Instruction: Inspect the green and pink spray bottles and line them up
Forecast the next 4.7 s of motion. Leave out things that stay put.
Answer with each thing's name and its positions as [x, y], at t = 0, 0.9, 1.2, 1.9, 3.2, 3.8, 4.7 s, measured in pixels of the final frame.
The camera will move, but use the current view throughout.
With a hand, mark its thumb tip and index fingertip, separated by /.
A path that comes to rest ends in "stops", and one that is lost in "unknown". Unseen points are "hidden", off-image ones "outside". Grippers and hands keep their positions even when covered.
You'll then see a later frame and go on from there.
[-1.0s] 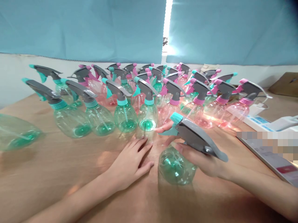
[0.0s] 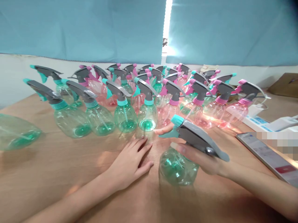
green spray bottle with grey and teal trigger: [183, 156] [182, 156] [181, 156] [182, 156] [182, 155] [181, 155] [177, 153]
left hand: [152, 162]/[152, 148] [151, 162]/[153, 146] [152, 162]/[152, 147] [152, 162]/[153, 145] [151, 162]/[152, 145] [152, 161]/[156, 143] [152, 161]/[153, 146]
right hand: [171, 143]/[157, 135] [172, 144]/[157, 125] [170, 145]/[155, 131] [172, 146]/[166, 145] [169, 146]/[152, 125] [169, 155]/[155, 146] [163, 152]/[156, 139]

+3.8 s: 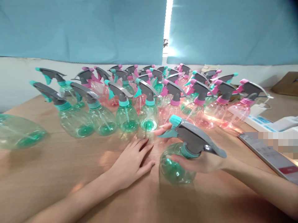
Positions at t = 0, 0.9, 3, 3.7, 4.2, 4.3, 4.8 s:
right hand: [170, 154]/[156, 146] [165, 151]/[158, 138] [167, 146]/[160, 142] [166, 150]/[155, 132] [163, 147]/[164, 146] [164, 147]/[164, 143] [165, 146]/[156, 131]

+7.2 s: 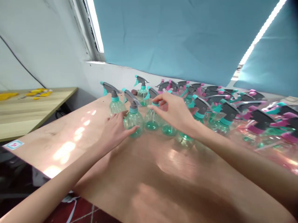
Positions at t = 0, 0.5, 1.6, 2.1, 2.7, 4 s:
green spray bottle with grey and teal trigger: [134, 118] [134, 111] [135, 106] stops
green spray bottle with grey and teal trigger: [153, 114] [153, 112] [174, 153] [230, 171] [259, 180] [271, 174]
left hand: [137, 125]/[128, 114] [137, 118]/[129, 109] [185, 181]/[176, 141] [261, 216]/[248, 164] outside/[272, 164] [218, 181]/[216, 156]
right hand: [150, 107]/[152, 103] [152, 96]/[154, 87] [182, 139]/[177, 129] outside/[268, 158] outside [285, 159]/[282, 150]

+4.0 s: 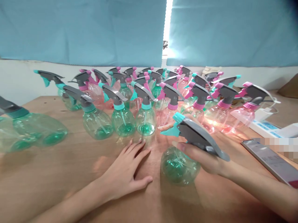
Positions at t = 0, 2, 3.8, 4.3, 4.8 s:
green spray bottle with grey and teal trigger: [184, 155] [187, 158] [184, 158] [184, 159] [189, 164]
left hand: [149, 179]/[151, 150] [150, 170]/[151, 152] stops
right hand: [177, 145]/[172, 136] [184, 149]/[196, 151] [176, 147]/[165, 132] [181, 150]/[194, 152] [183, 156]/[192, 154]

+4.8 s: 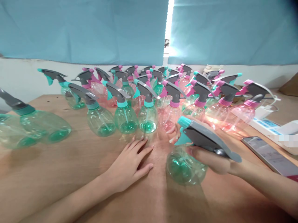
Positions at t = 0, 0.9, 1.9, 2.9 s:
right hand: [185, 150]/[193, 149] [176, 145]/[166, 130] [182, 147]/[189, 144] unknown

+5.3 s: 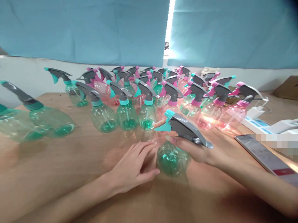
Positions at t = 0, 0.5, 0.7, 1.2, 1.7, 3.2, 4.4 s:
green spray bottle with grey and teal trigger: [177, 149] [125, 165] [86, 174] [56, 138] [71, 119] [75, 113] [75, 113]
green spray bottle with grey and teal trigger: [101, 111] [101, 111] [101, 111] [101, 111] [101, 115] [176, 152] [181, 139]
left hand: [157, 170]/[158, 145] [138, 185]/[129, 146] [110, 184]/[96, 156] [63, 145]/[58, 132] [75, 126]/[66, 116] [185, 184]/[176, 141] [159, 161]/[158, 143]
right hand: [169, 139]/[161, 132] [102, 151]/[107, 138] [45, 171]/[65, 147] [46, 118]/[52, 99] [83, 97]/[82, 87] [176, 151]/[170, 133] [174, 125]/[173, 129]

